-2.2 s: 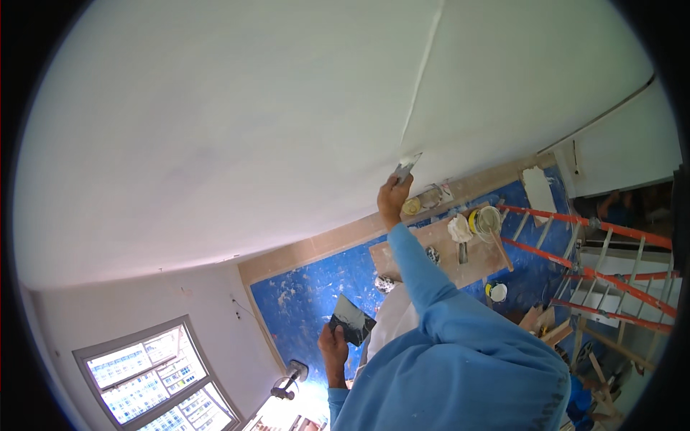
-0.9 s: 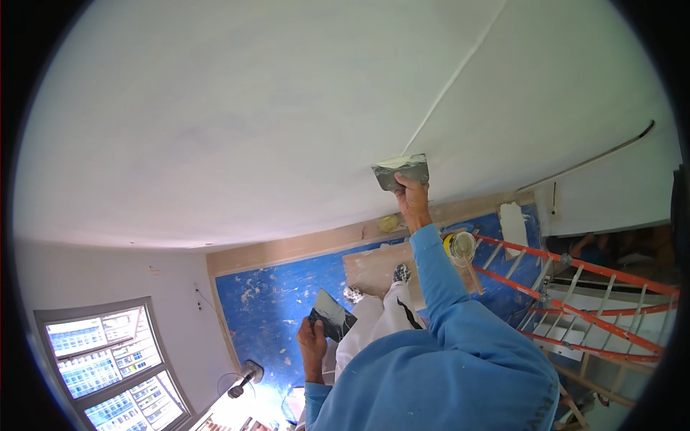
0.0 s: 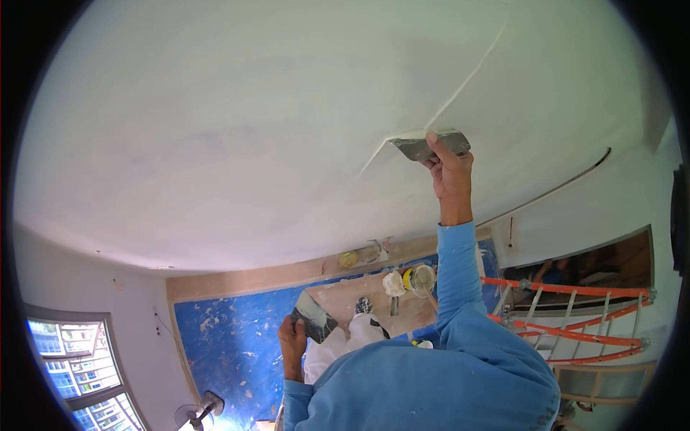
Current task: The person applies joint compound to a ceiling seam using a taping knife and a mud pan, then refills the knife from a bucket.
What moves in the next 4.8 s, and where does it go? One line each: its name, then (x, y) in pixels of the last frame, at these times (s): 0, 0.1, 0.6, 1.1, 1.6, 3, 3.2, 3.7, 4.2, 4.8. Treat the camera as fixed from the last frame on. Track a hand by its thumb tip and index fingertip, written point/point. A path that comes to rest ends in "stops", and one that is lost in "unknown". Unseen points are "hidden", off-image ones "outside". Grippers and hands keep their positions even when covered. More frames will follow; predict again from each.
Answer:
metal putty scraper: (430, 145) (439, 137) (499, 66) outside hidden (344, 289) (340, 267) (345, 227) (333, 244) (346, 228)
metal putty scraper: (314, 318) (316, 316) (321, 307) (324, 301) (324, 302) (308, 318) (297, 340) (306, 366) (305, 360) (306, 357)
left hand: (298, 321)/(298, 321) (300, 319)/(300, 319) (304, 309)/(305, 309) (305, 303)/(307, 303) (304, 307)/(306, 301) (292, 334)/(301, 320) (285, 348)/(284, 340) (295, 372)/(292, 366) (294, 367)/(292, 362) (297, 364)/(294, 359)
right hand: (432, 136)/(434, 131) (443, 124)/(444, 120) (508, 42)/(499, 48) unknown

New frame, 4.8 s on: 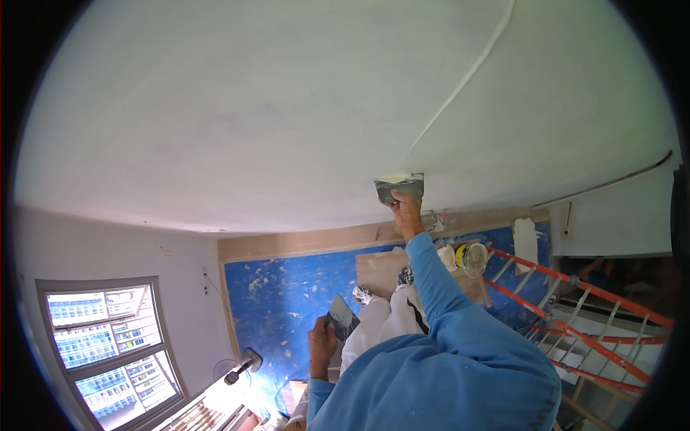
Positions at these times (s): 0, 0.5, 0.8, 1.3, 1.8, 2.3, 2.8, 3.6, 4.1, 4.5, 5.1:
metal putty scraper: (400, 189) (413, 169) (430, 145) (469, 89) outside hidden hidden (400, 218) (377, 234) (383, 204) (339, 195)
metal putty scraper: (342, 318) (346, 308) (348, 302) (353, 291) (355, 287) (354, 279) (357, 260) (337, 253) (349, 288) (335, 313) (330, 324)
left hand: (330, 324)/(329, 319) (335, 313)/(333, 308) (337, 306)/(336, 301) (339, 294)/(338, 292) (340, 288)/(339, 285) (339, 282)/(339, 278) (335, 267)/(340, 259) (313, 270)/(310, 252) (330, 305)/(335, 289) (321, 319)/(321, 313) (316, 330)/(314, 323)
right hand: (393, 190)/(398, 180) (406, 172)/(414, 159) (422, 144)/(433, 130) (463, 79)/(467, 71) outside unknown

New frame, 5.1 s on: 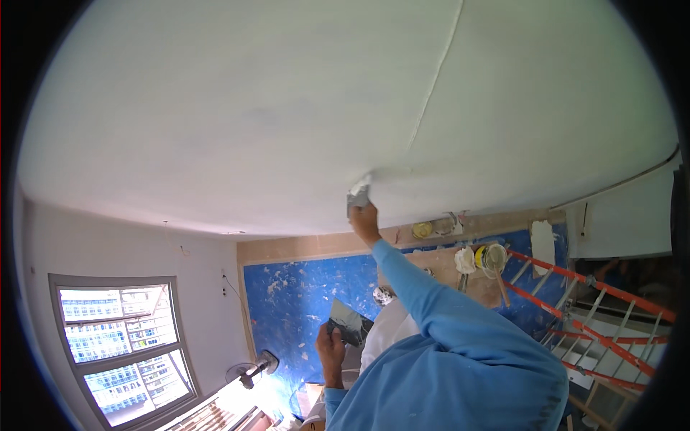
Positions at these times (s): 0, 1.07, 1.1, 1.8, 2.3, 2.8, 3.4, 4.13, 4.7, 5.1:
metal putty scraper: (359, 194) (411, 162) (413, 158) (452, 59) hidden hidden (352, 269) (415, 231) (395, 223) (392, 195)
metal putty scraper: (349, 323) (357, 313) (358, 313) (368, 295) (372, 286) (368, 288) (348, 258) (342, 250) (362, 313) (358, 337)
left hand: (335, 329)/(333, 323) (345, 318)/(343, 313) (345, 317)/(343, 311) (354, 298)/(353, 294) (355, 290)/(355, 283) (349, 293)/(350, 287) (324, 274)/(334, 251) (330, 272)/(326, 253) (351, 320)/(350, 311) (348, 343)/(346, 336)
right hand: (357, 199)/(357, 198) (408, 156)/(412, 148) (410, 151)/(414, 144) (445, 27)/(448, 35) unknown

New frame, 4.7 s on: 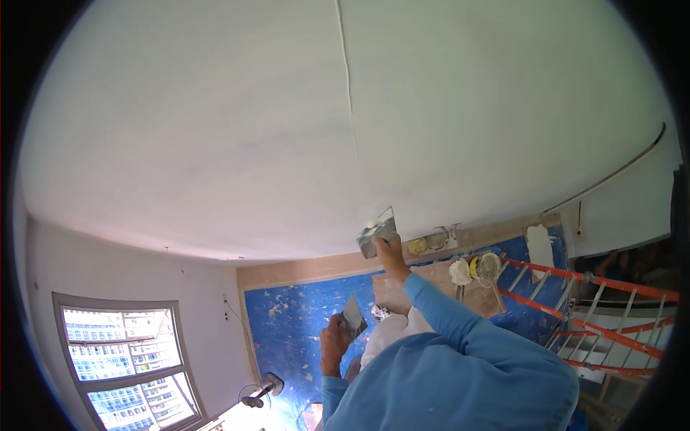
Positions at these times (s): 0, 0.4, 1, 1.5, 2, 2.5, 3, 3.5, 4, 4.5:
metal putty scraper: (377, 233) (374, 209) (369, 216) (371, 203) (368, 167) (355, 108) outside (314, 144) (320, 253) (364, 236)
metal putty scraper: (353, 318) (350, 342) (346, 337) (349, 337) (351, 324) (353, 315) (355, 305) (351, 295) (319, 260) (322, 285)
left hand: (343, 325)/(341, 316) (342, 348)/(339, 341) (337, 345)/(334, 339) (341, 343)/(339, 339) (343, 330)/(341, 329) (344, 318)/(342, 316) (345, 307)/(343, 306) (334, 297)/(334, 291) (306, 266)/(310, 246) (300, 294)/(301, 281)
right hand: (372, 237)/(372, 232) (361, 209)/(372, 204) (367, 216)/(367, 209) (369, 202)/(372, 193) (362, 163)/(368, 153) (345, 92)/(356, 87) outside unknown

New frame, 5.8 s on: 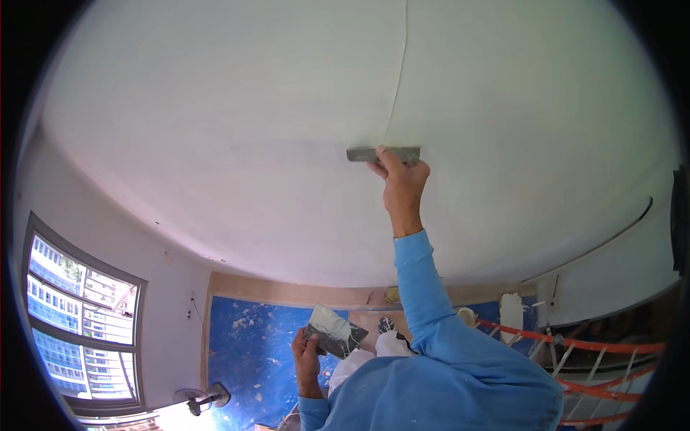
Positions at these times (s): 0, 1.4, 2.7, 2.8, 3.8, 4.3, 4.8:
metal putty scraper: (383, 155) hidden hidden (456, 398) (447, 407) (455, 400) (420, 378)
metal putty scraper: (335, 333) (337, 328) (399, 327) (424, 333) (517, 324) (492, 316) (457, 318)
long wooden stir stick: (470, 347) (470, 347) (470, 347) (470, 347) hidden hidden (442, 347)
left hand: (315, 336)/(319, 331) (318, 330)/(321, 325) (381, 331)/(382, 315) (409, 337)/(410, 320) (514, 315)/(515, 310) (492, 303)/(493, 303) (455, 306)/(456, 307)

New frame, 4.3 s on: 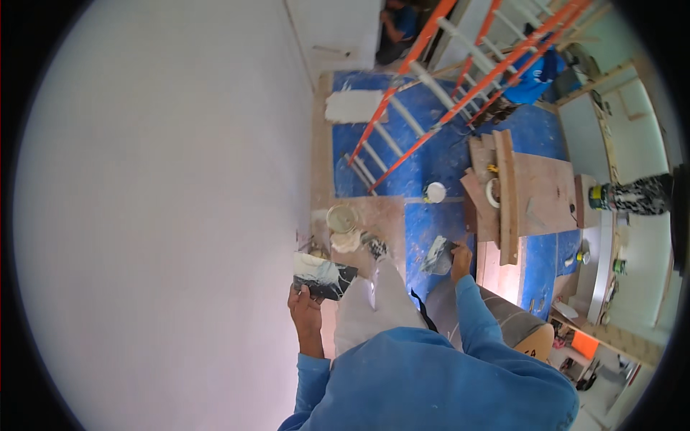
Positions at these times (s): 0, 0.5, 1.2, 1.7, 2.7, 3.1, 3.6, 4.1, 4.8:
metal putty scraper: (439, 255) (405, 283) (368, 234) (389, 235) (405, 249) (399, 247) (391, 245) (385, 243) (412, 250)
metal putty scraper: (323, 277) (329, 282) (346, 267) (342, 244) (341, 236) (342, 238) (349, 238) (329, 227) (193, 230)
long wooden stir stick: hidden (368, 238) (358, 216) (368, 208) (358, 227) (353, 218) (347, 212) (364, 215) hidden
left hand: (304, 285)/(306, 274) (314, 291)/(315, 284) (336, 271)/(336, 268) (332, 248)/(333, 243) (335, 239)/(334, 233) (334, 241)/(332, 235) (337, 236)/(337, 231) (319, 229)/(321, 224) (190, 255)/(185, 253)
right hand: (452, 246)/(449, 243) (396, 272)/(401, 270) (356, 220)/(355, 219) (382, 211)/(380, 215) (384, 267)/(377, 259) (370, 253)/(370, 244) (362, 238)/(361, 231) (368, 224)/(369, 221) (394, 228)/(397, 246)

